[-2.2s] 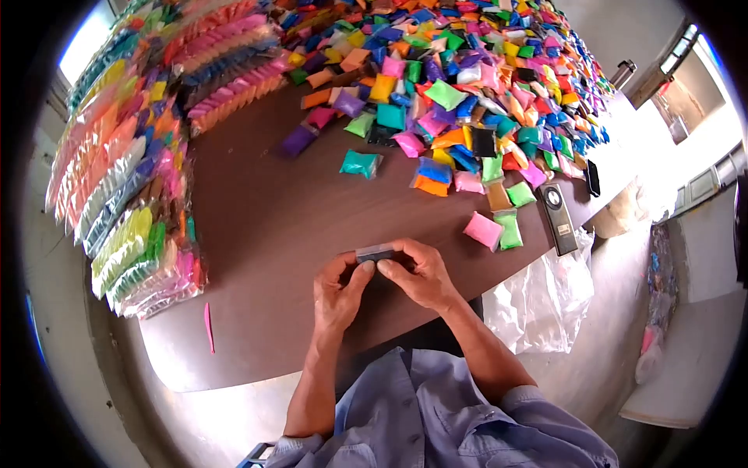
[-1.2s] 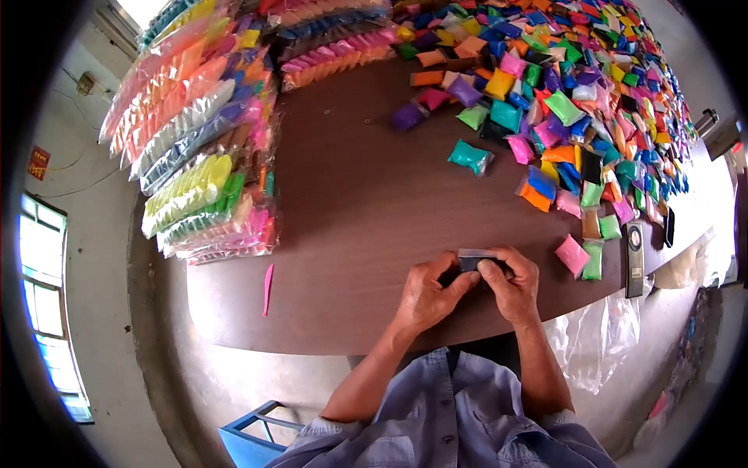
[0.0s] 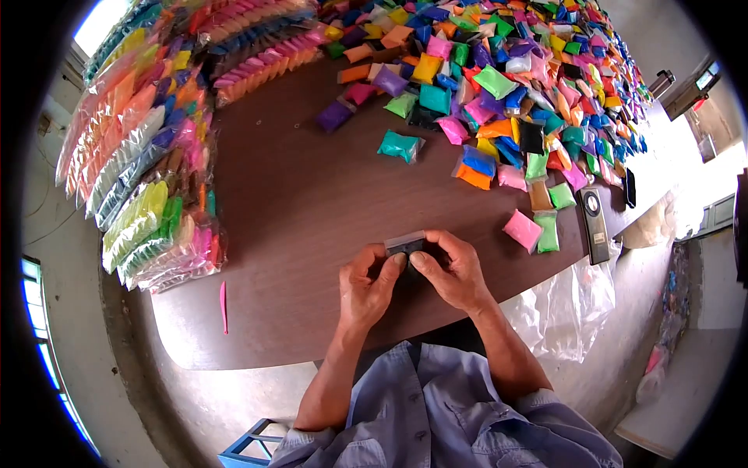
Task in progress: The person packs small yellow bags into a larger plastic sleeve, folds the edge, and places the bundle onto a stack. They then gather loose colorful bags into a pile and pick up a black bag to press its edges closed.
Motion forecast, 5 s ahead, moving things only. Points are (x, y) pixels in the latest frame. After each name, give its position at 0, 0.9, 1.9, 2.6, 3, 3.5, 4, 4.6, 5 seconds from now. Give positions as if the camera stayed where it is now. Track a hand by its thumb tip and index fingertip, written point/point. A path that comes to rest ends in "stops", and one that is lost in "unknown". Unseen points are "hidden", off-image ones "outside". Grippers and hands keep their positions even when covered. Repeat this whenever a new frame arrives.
small black bag: (404, 248) (408, 258) (398, 255) (405, 252) (405, 255) (407, 257) (402, 250) (408, 248) (395, 260)
left hand: (403, 257)/(399, 254) (402, 257)/(397, 250) (400, 256)/(394, 249) (401, 254)/(397, 248) (396, 253)/(394, 251) (393, 249)/(391, 247) (402, 254)/(395, 254) (399, 255)/(394, 247) (384, 266)/(379, 256)
right hand: (416, 256)/(417, 240) (416, 256)/(418, 246) (414, 262)/(414, 250) (415, 257)/(415, 244) (416, 259)/(416, 246) (415, 257)/(418, 245) (416, 258)/(417, 244) (417, 255)/(419, 245) (407, 269)/(411, 255)

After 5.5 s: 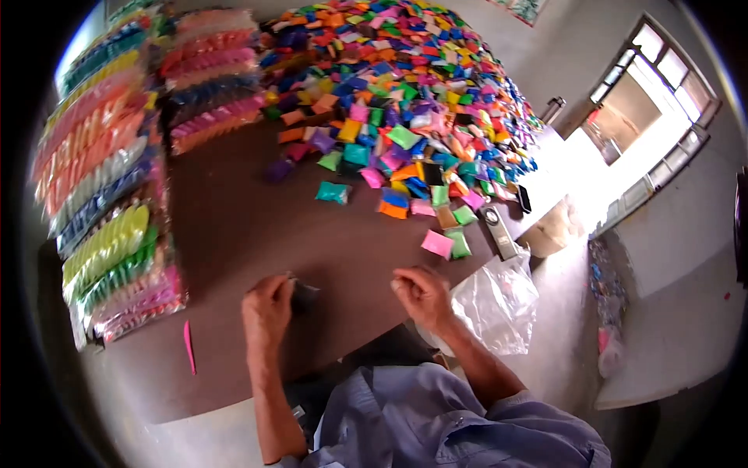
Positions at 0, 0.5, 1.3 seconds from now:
small black bag: (302, 295) (272, 275) (271, 278)
left hand: (288, 282)/(284, 276) (256, 262)/(255, 254) (257, 261)/(251, 252)
right hand: (396, 283)/(398, 272) (488, 243)/(507, 226) (492, 241)/(508, 228)

